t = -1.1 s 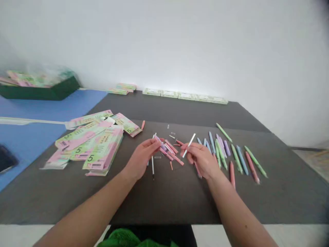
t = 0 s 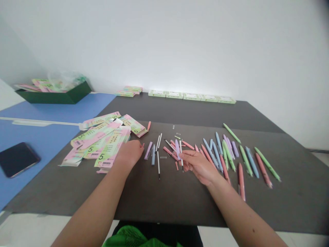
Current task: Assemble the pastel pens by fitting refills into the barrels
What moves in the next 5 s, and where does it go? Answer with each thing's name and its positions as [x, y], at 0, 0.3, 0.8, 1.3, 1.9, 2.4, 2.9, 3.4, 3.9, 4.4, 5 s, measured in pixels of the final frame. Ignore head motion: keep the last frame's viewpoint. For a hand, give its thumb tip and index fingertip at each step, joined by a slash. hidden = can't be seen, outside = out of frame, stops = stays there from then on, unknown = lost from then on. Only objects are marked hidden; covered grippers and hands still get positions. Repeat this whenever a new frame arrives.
white pen refill: [181, 155] [181, 156] [181, 153] [186, 149] [175, 160] [156, 141] [160, 146] [156, 143] [154, 142] [154, 143] [157, 144]
pink pen barrel with clip: [171, 153] [171, 153] [171, 153] [171, 153] [171, 153] [171, 153] [171, 153] [171, 153] [180, 157] [183, 151] [193, 145]
pink pen tip section: [188, 145] [188, 145] [188, 145] [188, 145] [188, 145] [187, 144] [180, 143] [165, 142] stops
purple pen tip section: [177, 147] [177, 147] [164, 143] [141, 146] [144, 146] stops
left hand: [144, 146]/[141, 151] [146, 141]/[143, 143] [165, 142]/[168, 147] [144, 146]/[137, 153] [178, 154]/[180, 161] [158, 136]/[164, 140] [170, 144]/[172, 146] [162, 138]/[163, 144] [160, 137]/[161, 144] [160, 137]/[161, 143] [162, 139]/[163, 145]
right hand: [178, 155]/[180, 161] [178, 154]/[178, 160] [178, 154]/[177, 160] [183, 149]/[179, 154] [171, 164]/[175, 174] [190, 147]/[191, 147] [182, 148]/[179, 151] [188, 144]/[185, 147] [184, 160]/[185, 163] [184, 155]/[185, 162] [189, 147]/[189, 146]

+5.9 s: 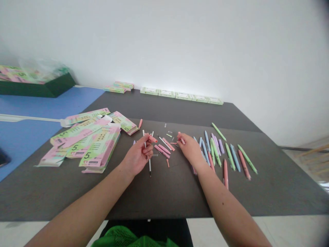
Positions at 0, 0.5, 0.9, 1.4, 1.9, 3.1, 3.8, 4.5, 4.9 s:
white pen refill: [144, 141] [144, 140] [146, 139] [147, 138] [154, 149] [162, 156] [162, 158] [162, 155] [160, 153]
pink pen barrel with clip: [182, 139] [179, 140] [188, 139] [193, 139] [189, 141] [183, 152] [183, 150] [181, 148] [180, 146]
small pink plunger: [173, 143] [174, 142] [178, 138] [182, 137] [178, 141] [172, 152] hidden hidden hidden
left hand: [151, 135]/[152, 140] [152, 135]/[154, 141] [154, 137]/[158, 143] [154, 140]/[154, 142] [157, 151]/[154, 155] [163, 157]/[163, 155] [166, 158]/[166, 155] [168, 155]/[169, 153] [170, 153]/[170, 156]
right hand: [179, 142]/[176, 138] [179, 143]/[175, 141] [181, 142]/[183, 137] [184, 141]/[186, 137] [180, 144]/[182, 140] [177, 154]/[172, 154] [172, 154]/[172, 151] [172, 151]/[172, 148] [172, 151]/[175, 145]

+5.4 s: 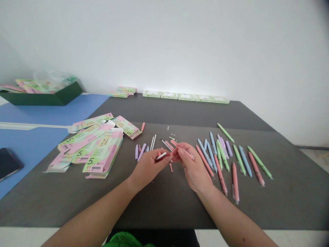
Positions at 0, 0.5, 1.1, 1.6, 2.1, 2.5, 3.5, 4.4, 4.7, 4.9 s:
white pen refill: [160, 157] [143, 144] [151, 147] [150, 149] [143, 142] [143, 144] [153, 147] [167, 131] [179, 138] [183, 138]
pink pen barrel with clip: [184, 151] [168, 156] [168, 157] [169, 157] [173, 149] [170, 151] [177, 154] [199, 140] [196, 142] [196, 141]
pink pen tip section: hidden [152, 143] [157, 146] [158, 144] [152, 148] [150, 147] [161, 156] [194, 138] [190, 138] [190, 138]
left hand: [172, 157]/[173, 161] [155, 141]/[156, 146] [164, 147]/[165, 150] [160, 149]/[164, 143] [150, 141]/[156, 138] [149, 138]/[155, 136] [159, 145]/[167, 146] [169, 134]/[172, 131] [179, 139]/[178, 140] [183, 138]/[179, 141]
right hand: [179, 151]/[177, 148] [167, 164]/[163, 161] [166, 163]/[169, 162] [167, 162]/[171, 153] [172, 153]/[172, 148] [169, 158]/[167, 150] [169, 156]/[174, 162] [192, 140]/[190, 145] [188, 141]/[185, 145] [188, 141]/[186, 145]

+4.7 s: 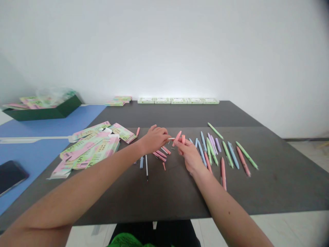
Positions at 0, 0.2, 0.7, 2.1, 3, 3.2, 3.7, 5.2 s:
white pen refill: [169, 139] [173, 138] hidden [184, 135] [172, 143] [172, 143] [166, 142] [155, 147]
pink pen barrel with clip: [183, 141] [183, 140] [188, 140] [203, 136] [192, 139] [191, 140] [185, 144] [168, 154]
pink pen tip section: [177, 138] [178, 138] [182, 136] [199, 130] [186, 135] [185, 136] [179, 139] [141, 140]
left hand: [169, 140]/[169, 141] [173, 139]/[170, 142] [179, 141]/[176, 141] [171, 141]/[170, 143] [161, 147]/[162, 151] [162, 147]/[162, 151] [157, 144]/[156, 143] [145, 140]/[147, 141]
right hand: [175, 141]/[174, 145] [176, 140]/[175, 144] [180, 139]/[179, 141] [194, 132]/[193, 137] [182, 139]/[180, 138] [181, 139]/[179, 141] [175, 143]/[174, 147] [160, 156]/[159, 156]

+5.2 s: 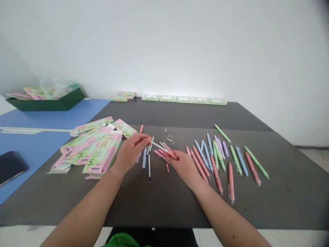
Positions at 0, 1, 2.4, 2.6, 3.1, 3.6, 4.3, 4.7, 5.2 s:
pink pen barrel with clip: [173, 156] [171, 157] [171, 160] [171, 160] [169, 156] [169, 157] [169, 154] [167, 157] [173, 164]
pink pen tip section: [146, 139] [156, 146] [148, 138] [149, 139] [149, 139] [152, 141] [158, 146] [159, 148] [161, 150]
left hand: [150, 139]/[152, 141] [164, 151]/[167, 142] [142, 136]/[147, 135] [143, 136]/[147, 135] [144, 134]/[147, 136] [147, 135]/[150, 139] [159, 145]/[160, 147] [161, 146]/[161, 149] [162, 147]/[162, 150]
right hand: [165, 157]/[163, 157] [162, 160]/[160, 161] [168, 153]/[162, 157] [168, 153]/[162, 157] [166, 154]/[163, 161] [165, 156]/[161, 161] [169, 155]/[165, 150] [166, 154]/[163, 160] [166, 154]/[164, 162]

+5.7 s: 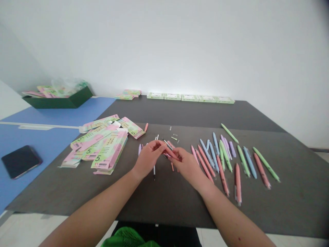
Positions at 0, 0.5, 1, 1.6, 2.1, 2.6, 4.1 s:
pink pen barrel with clip: [173, 156] [178, 166] [172, 155] [172, 154] [169, 159] [168, 159] [205, 127]
pink pen tip section: [164, 147] [166, 149] [164, 146] [159, 142] [159, 143] [158, 142] hidden
left hand: [168, 145]/[168, 148] [167, 145]/[167, 150] [168, 146]/[168, 151] [156, 137]/[157, 139] [157, 138]/[159, 141] [157, 137]/[159, 140] [150, 135]/[154, 132]
right hand: [168, 157]/[170, 157] [170, 154]/[166, 161] [169, 157]/[169, 160] [178, 157]/[171, 152] [173, 167]/[167, 157] [168, 167]/[163, 153] [204, 131]/[203, 131]

